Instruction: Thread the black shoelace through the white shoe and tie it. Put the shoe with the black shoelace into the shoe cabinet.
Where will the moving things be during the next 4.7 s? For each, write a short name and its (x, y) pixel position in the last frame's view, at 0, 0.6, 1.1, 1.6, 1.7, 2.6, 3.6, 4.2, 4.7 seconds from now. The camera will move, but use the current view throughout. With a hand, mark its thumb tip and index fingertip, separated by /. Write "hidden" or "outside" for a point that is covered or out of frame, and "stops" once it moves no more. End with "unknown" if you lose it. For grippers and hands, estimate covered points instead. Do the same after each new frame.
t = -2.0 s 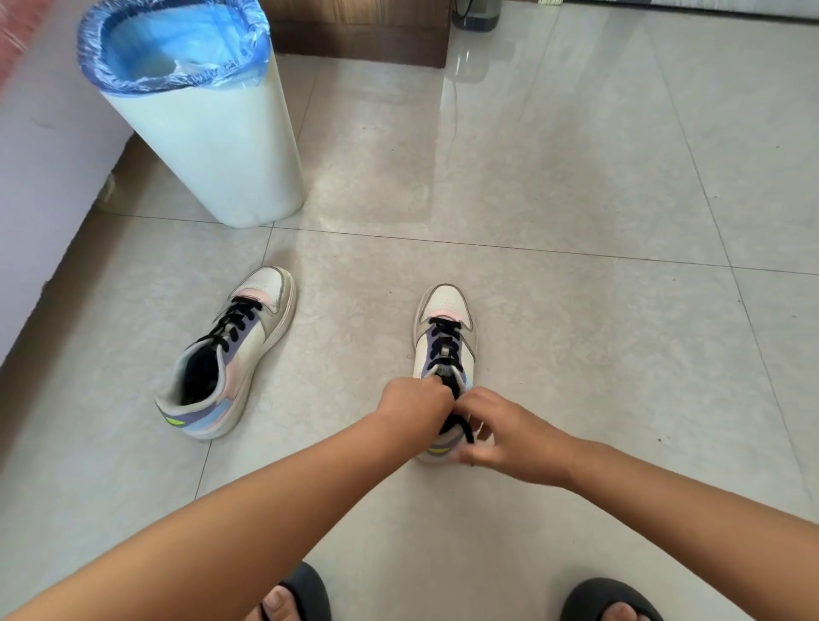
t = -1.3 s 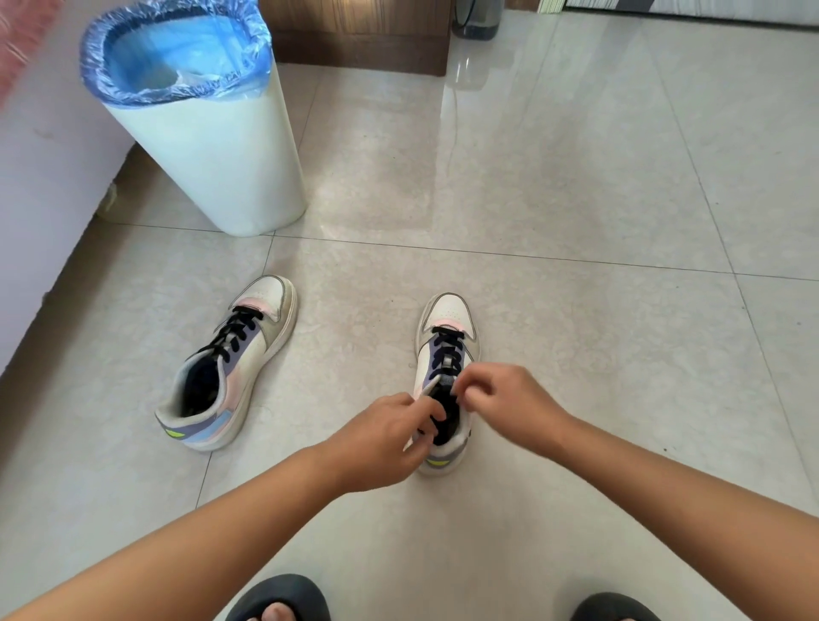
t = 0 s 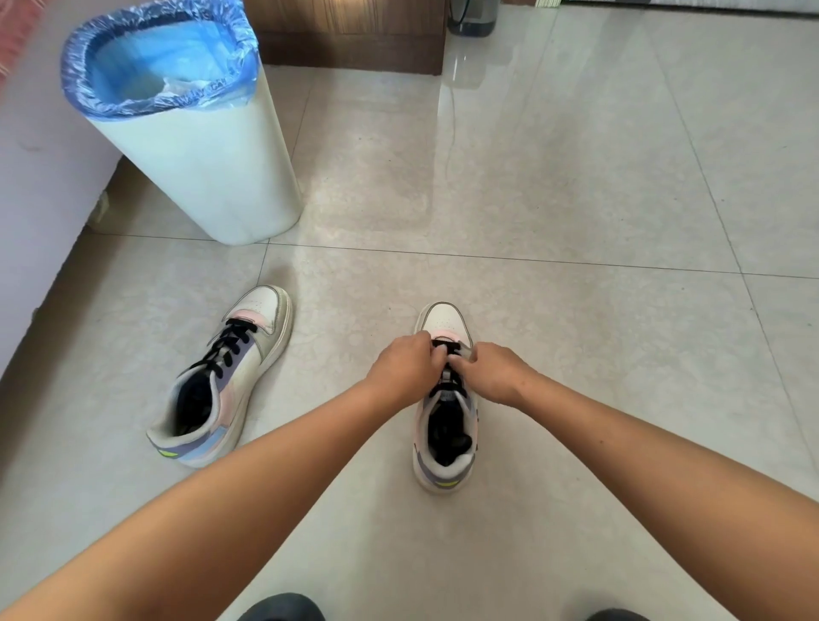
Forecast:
white sneaker with black laces: (445, 397) (444, 397) (446, 401) (447, 404) (447, 405) (442, 413) (440, 392) (355, 381) (376, 365)
white sneaker with black laces: (223, 376) (223, 376) (223, 376) (223, 376) (223, 376) (223, 376) (223, 376) (286, 376) (315, 402)
black shoelace: (448, 364) (444, 364) (446, 366) (447, 372) (447, 370) (440, 380) (437, 364) (350, 352) (370, 338)
left hand: (437, 349)/(423, 355) (433, 361)/(428, 375) (438, 372)/(429, 383) (435, 377)/(428, 394) (445, 376)/(427, 394) (437, 409)/(418, 418) (259, 379)/(252, 360) (277, 385)/(277, 370) (296, 430)/(300, 383)
right hand: (452, 355)/(466, 374) (453, 359)/(463, 379) (449, 380)/(461, 400) (455, 373)/(472, 397) (446, 379)/(472, 404) (452, 405)/(470, 425) (447, 444)/(465, 397) (390, 404)/(394, 388) (379, 430)/(398, 377)

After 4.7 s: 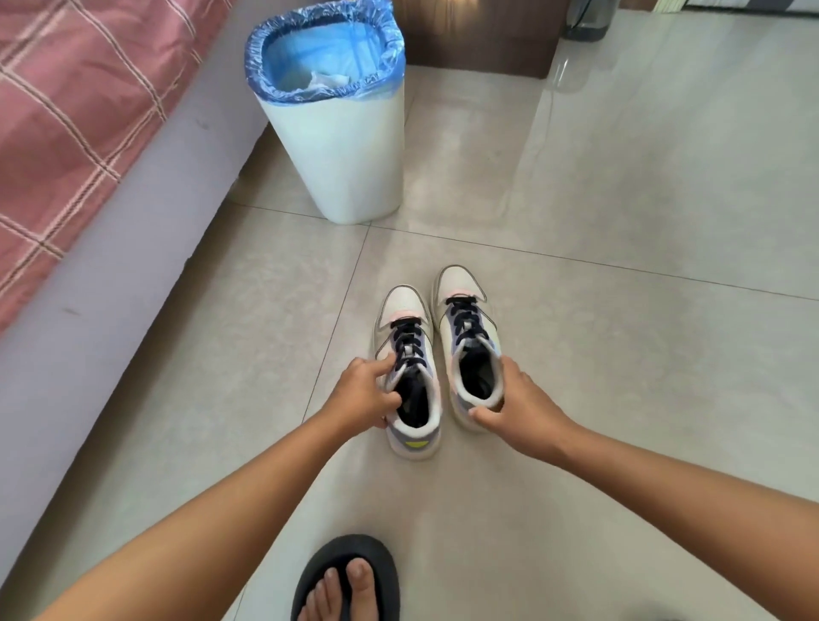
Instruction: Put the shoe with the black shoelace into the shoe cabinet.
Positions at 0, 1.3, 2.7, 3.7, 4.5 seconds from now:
white sneaker with black laces: (468, 346) (725, 62) hidden hidden hidden
white sneaker with black laces: (408, 371) (519, 95) hidden hidden hidden
black shoelace: (466, 320) (670, 5) hidden hidden hidden
left hand: (390, 393)/(395, 353) outside unknown
right hand: (469, 404)/(488, 360) (583, 170)/(569, 176) unknown

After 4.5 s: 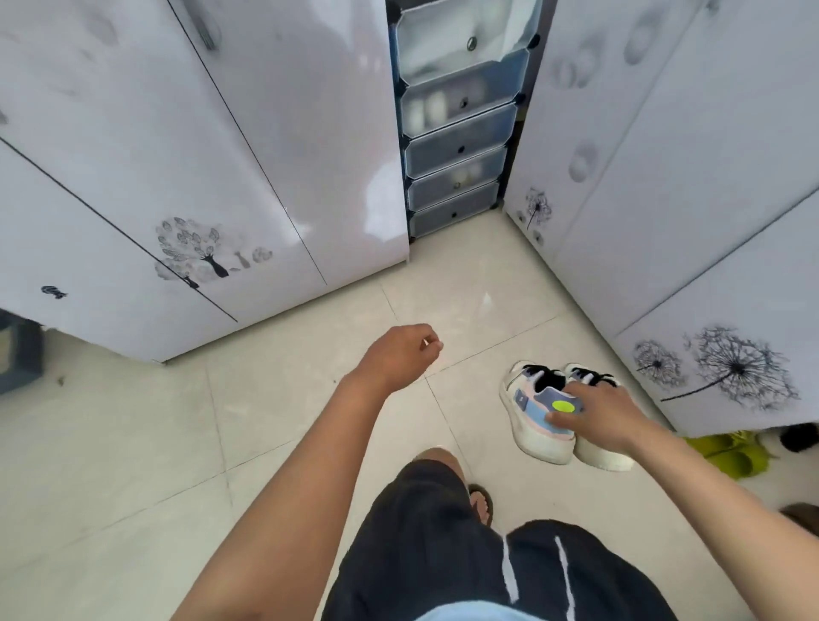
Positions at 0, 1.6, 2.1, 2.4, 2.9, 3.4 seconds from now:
white sneaker with black laces: (598, 403) hidden hidden hidden (453, 212) hidden
white sneaker with black laces: (539, 412) hidden hidden hidden (439, 224) hidden
translucent plastic shoe cabinet door: (456, 209) (456, 209) (460, 200) (463, 195) (469, 184) (467, 205)

